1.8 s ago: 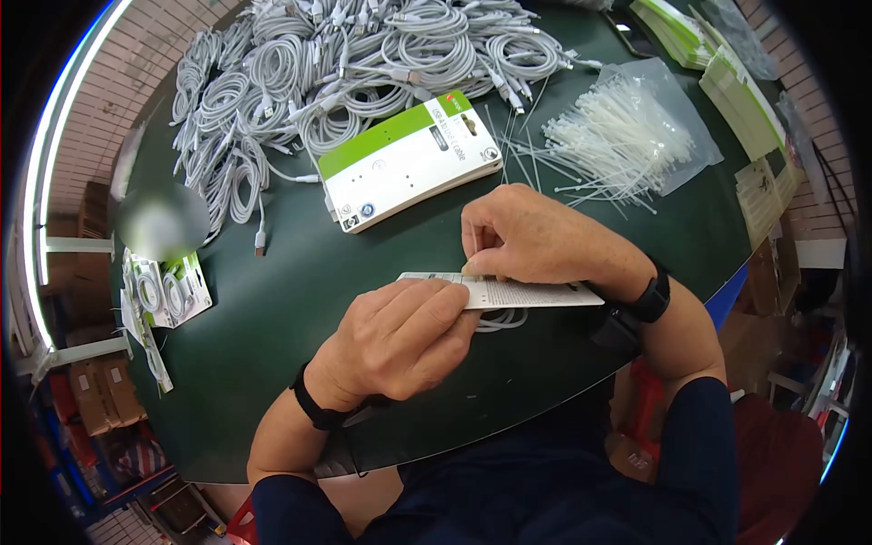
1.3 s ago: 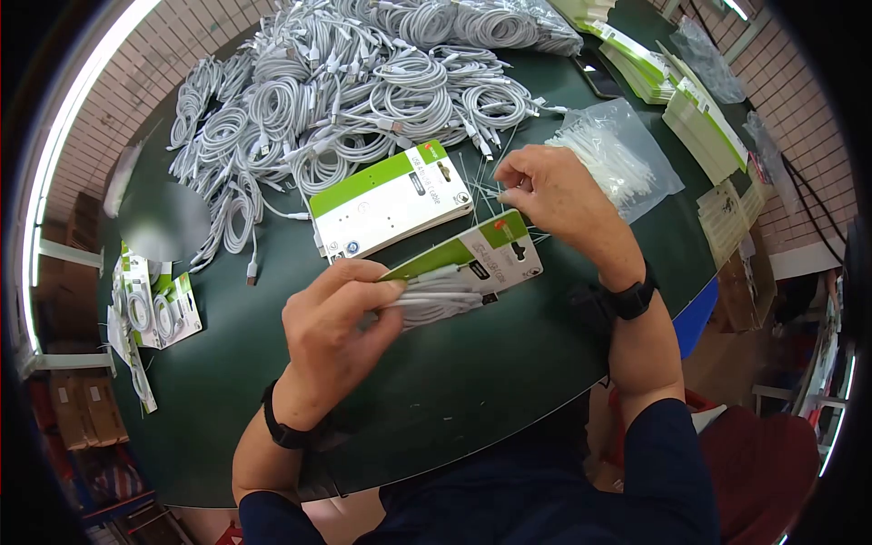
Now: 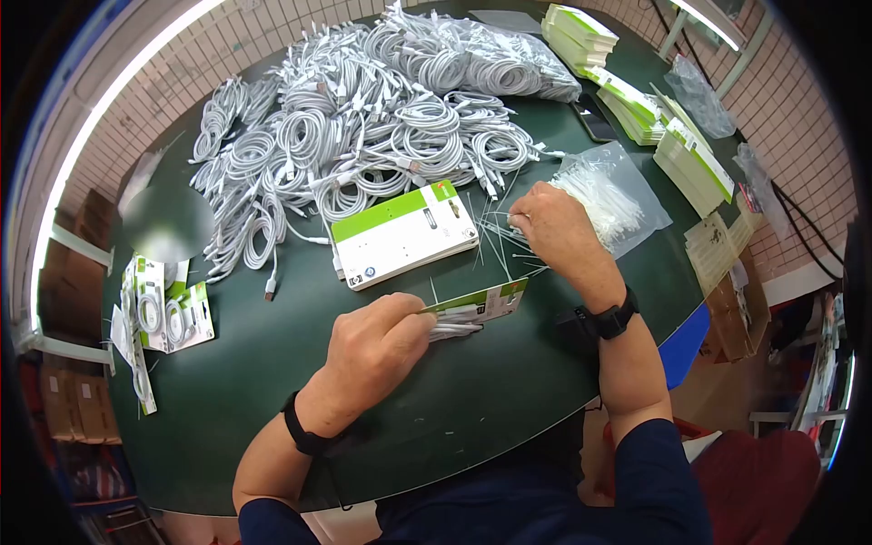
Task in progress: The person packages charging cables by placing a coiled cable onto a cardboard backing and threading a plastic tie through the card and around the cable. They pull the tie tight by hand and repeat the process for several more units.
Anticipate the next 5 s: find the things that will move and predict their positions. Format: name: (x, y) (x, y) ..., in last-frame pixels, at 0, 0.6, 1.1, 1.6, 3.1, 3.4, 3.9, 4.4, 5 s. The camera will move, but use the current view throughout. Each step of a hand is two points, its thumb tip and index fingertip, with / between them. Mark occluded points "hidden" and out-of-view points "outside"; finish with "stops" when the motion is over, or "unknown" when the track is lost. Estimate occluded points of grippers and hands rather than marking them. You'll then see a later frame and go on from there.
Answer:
green and white backing card with coiled cable: (461, 312) (467, 313) (468, 317) (478, 327) (479, 331) (479, 332) (477, 328) stops
white zip tie: hidden (510, 201) (507, 197) (504, 217) (451, 273) (449, 278) (450, 298) (456, 333) (447, 343)
left hand: (419, 329)/(427, 320) (425, 332)/(434, 324) (426, 334)/(437, 325) (433, 343)/(440, 335) (439, 344)/(440, 339) (439, 345)/(439, 340) (431, 344)/(443, 333) (436, 344)/(441, 336) (427, 339)/(435, 335)
right hand: (514, 218)/(516, 216) (505, 205)/(509, 203) (511, 201)/(509, 196) (504, 203)/(501, 200) (442, 274)/(448, 276) (440, 284)/(447, 283) (443, 301)/(442, 300) (445, 301)/(434, 307) (448, 298)/(437, 292)

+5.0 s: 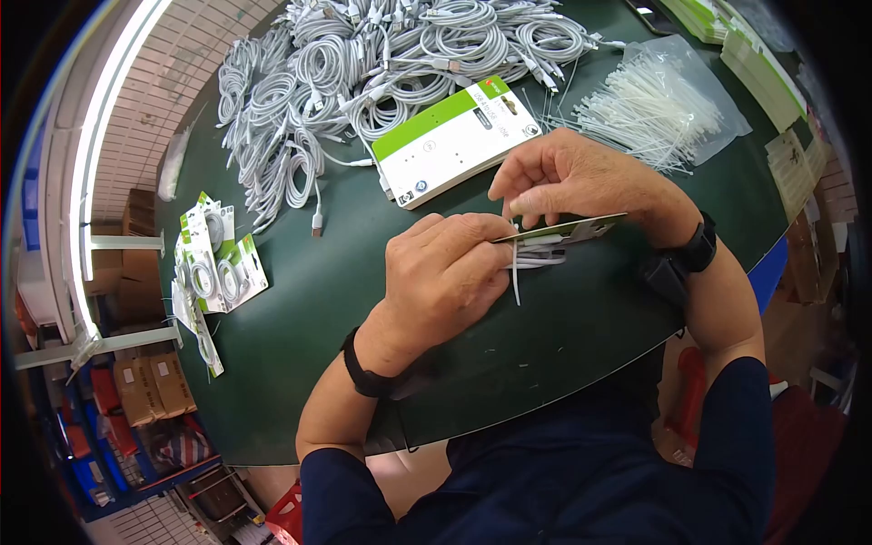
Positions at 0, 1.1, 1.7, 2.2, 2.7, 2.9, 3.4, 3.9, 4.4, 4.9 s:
green and white backing card with coiled cable: (545, 240) (507, 247) (505, 250) (519, 261) (524, 266) (526, 266) (525, 265) (522, 264) (508, 256) (490, 250)
white zip tie: (516, 262) (476, 209) (477, 202) (488, 210) (488, 205) (489, 205) (487, 202) (510, 220) (495, 230) (496, 222)
left hand: (492, 258)/(500, 253) (473, 243)/(475, 227) (472, 241)/(475, 228) (481, 251)/(486, 236) (487, 259)/(493, 242) (488, 260)/(494, 242) (487, 258)/(494, 242) (494, 252)/(498, 239) (476, 245)/(489, 229) (460, 239)/(476, 221)
right hand: (513, 207)/(499, 201) (509, 234)/(476, 207) (499, 231)/(479, 199) (488, 212)/(494, 205) (488, 208)/(495, 201) (488, 206)/(494, 199) (491, 205)/(484, 193) (508, 236)/(486, 228) (519, 251)/(490, 246) (512, 230)/(500, 220)

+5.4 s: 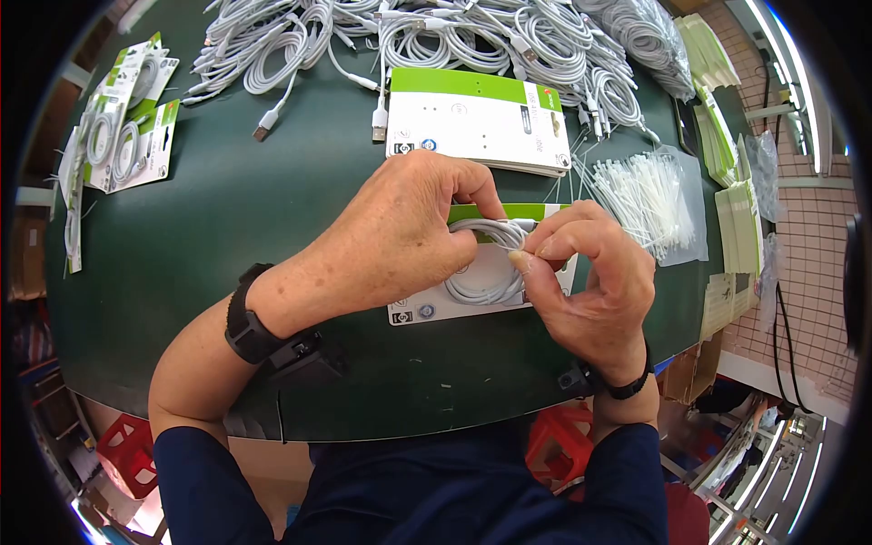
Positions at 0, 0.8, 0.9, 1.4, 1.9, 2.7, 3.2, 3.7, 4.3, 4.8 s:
green and white backing card with coiled cable: (486, 263) (485, 264) (484, 265) (486, 265) (498, 272) (555, 265) (546, 276) (536, 303) (530, 313) (543, 275)
white zip tie: (522, 241) (511, 237) (513, 236) (506, 233) (500, 238) (490, 222) (502, 242) (527, 225) (510, 246) (521, 199)
left hand: (458, 233)/(482, 221) (458, 234)/(480, 221) (460, 235)/(481, 221) (462, 235)/(484, 222) (476, 243)/(495, 229) (485, 236)/(523, 216) (473, 252)/(518, 235) (473, 274)/(548, 258) (496, 321)/(527, 297) (490, 269)/(552, 244)
right hand: (521, 249)/(543, 246) (513, 245)/(534, 248) (514, 244)/(536, 246) (511, 259)/(517, 258) (506, 275)/(511, 270) (534, 295)/(515, 199) (524, 277)/(529, 240) (540, 223)/(547, 218) (535, 235)/(543, 236) (551, 198)/(551, 197)

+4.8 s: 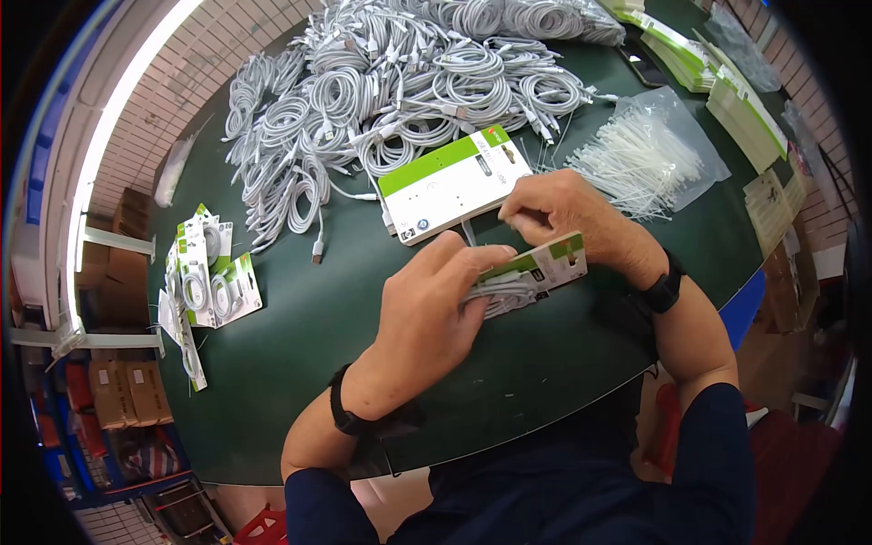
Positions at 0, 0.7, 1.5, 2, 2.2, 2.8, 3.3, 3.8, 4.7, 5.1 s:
green and white backing card with coiled cable: (515, 281) (478, 230) (472, 244) (468, 229) (471, 229) (458, 203) (481, 216) (511, 231) stops
left hand: (480, 293)/(502, 257) (452, 251)/(435, 190) (461, 244)/(448, 206) (459, 236)/(447, 223) (458, 235)/(442, 230) (442, 209)/(407, 195) (489, 224)/(496, 191) (518, 241)/(523, 219) (516, 236)/(519, 216) (517, 244)/(522, 220)
right hand: (521, 217)/(519, 216) (494, 238)/(473, 203) (493, 241)/(464, 222) (490, 230)/(475, 218) (491, 230)/(474, 216) (509, 208)/(484, 161) (509, 206)/(483, 187) (525, 191)/(502, 184) (531, 184)/(511, 175) (527, 188)/(504, 179)

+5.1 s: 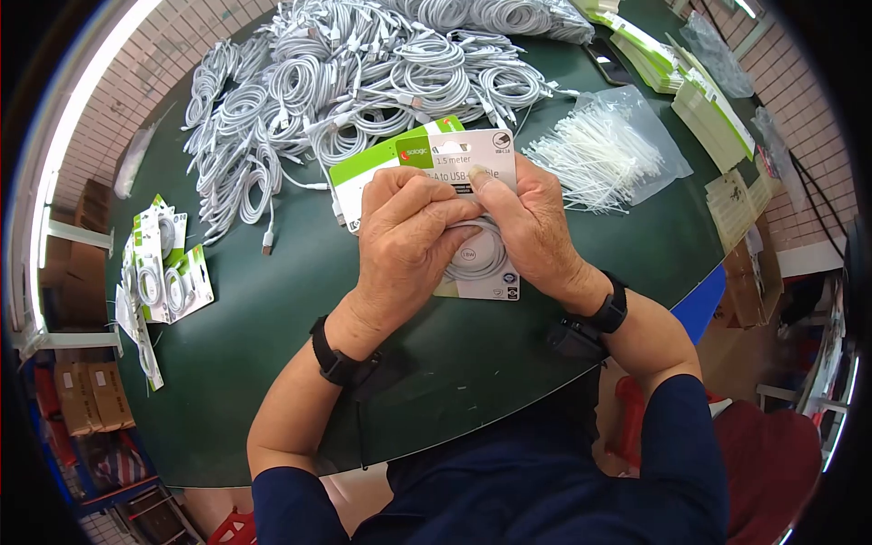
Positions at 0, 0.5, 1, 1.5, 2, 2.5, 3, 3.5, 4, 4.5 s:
green and white backing card with coiled cable: (466, 219) (462, 224) (460, 226) (466, 224) (475, 202) (471, 214) (480, 176) (436, 216) (444, 201) (392, 171)
left hand: (468, 233)/(472, 208) (467, 235)/(476, 212) (459, 231)/(467, 208) (455, 229)/(459, 205) (439, 194)/(426, 168) (446, 201)/(453, 185) (470, 240)/(457, 197) (435, 231)/(391, 142) (424, 207)/(412, 173) (371, 178)/(356, 147)
right hand: (478, 175)/(456, 167) (474, 176)/(452, 169) (468, 176)/(450, 169) (462, 173)/(451, 172) (480, 154)/(470, 142) (455, 197)/(448, 171) (497, 142)/(498, 107) (464, 218)/(456, 149) (462, 192)/(466, 136) (501, 146)/(507, 145)

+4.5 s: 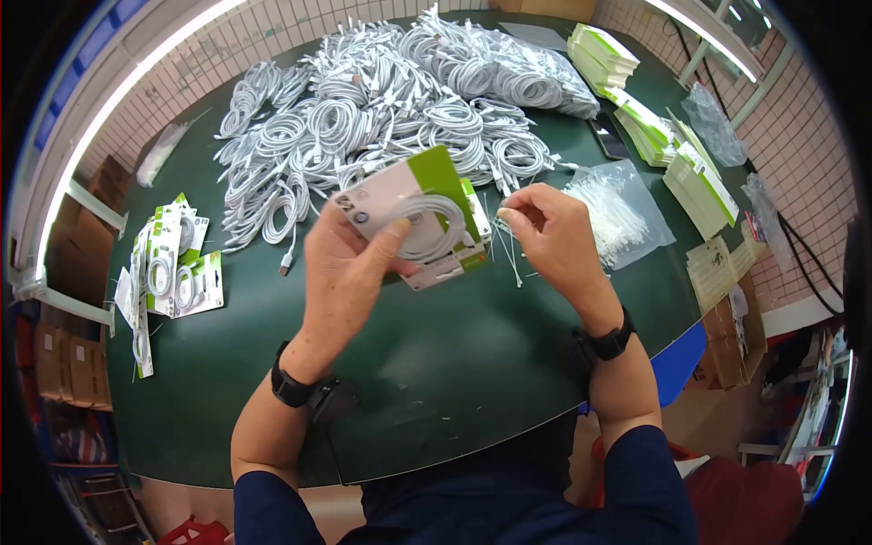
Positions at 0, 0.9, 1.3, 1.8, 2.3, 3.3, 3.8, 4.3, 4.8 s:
green and white backing card with coiled cable: (417, 221) (406, 217) (426, 221) (425, 223) (423, 223) (416, 228) (421, 243) (458, 315) (443, 275)
white zip tie: hidden hidden (517, 223) (523, 223) (511, 236) (502, 284) (494, 283) (535, 293) (458, 267)
left hand: (400, 224)/(389, 195) (414, 229)/(392, 215) (427, 242)/(404, 224) (435, 256)/(430, 236) (434, 255)/(424, 239) (439, 268)/(419, 255) (445, 287)/(438, 275) (486, 336)/(481, 328) (424, 236)/(429, 220)
right hand: (505, 211)/(510, 211) (517, 228)/(520, 226) (515, 221)/(512, 221) (523, 187)/(526, 180) (503, 207)/(493, 193) (471, 271)/(468, 261) (473, 284)/(464, 276) (505, 329)/(497, 313) (481, 270)/(468, 258)

